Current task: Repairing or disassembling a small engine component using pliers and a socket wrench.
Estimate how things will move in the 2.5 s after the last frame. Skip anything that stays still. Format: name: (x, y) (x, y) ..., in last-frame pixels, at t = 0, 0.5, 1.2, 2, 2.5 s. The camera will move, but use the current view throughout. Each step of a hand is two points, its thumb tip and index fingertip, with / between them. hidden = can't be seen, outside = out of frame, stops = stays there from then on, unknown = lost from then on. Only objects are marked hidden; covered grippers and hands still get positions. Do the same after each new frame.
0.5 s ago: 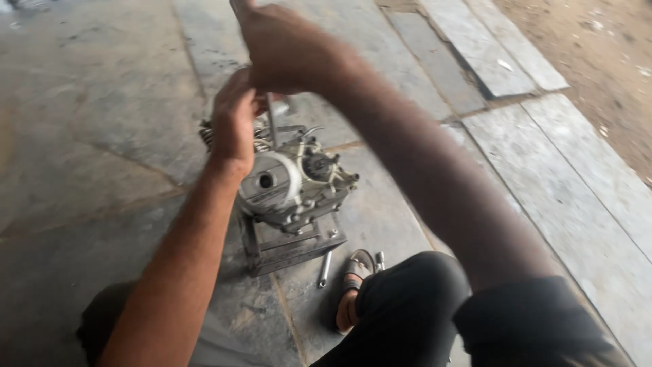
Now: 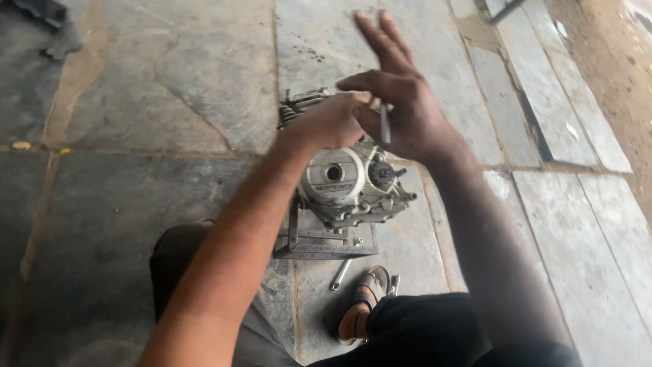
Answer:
T-handle socket wrench: (381, 120) (416, 111) (407, 94) (345, 85) (335, 98)
left hand: (378, 120)/(380, 120) (378, 146)/(376, 133) (313, 114)/(310, 103) (325, 124)/(316, 118) (321, 101)/(321, 111)
right hand: (352, 101)/(343, 86) (392, 96)/(380, 101) (460, 15)/(423, 4) (346, 32)/(342, 16) (329, 43)/(327, 40)

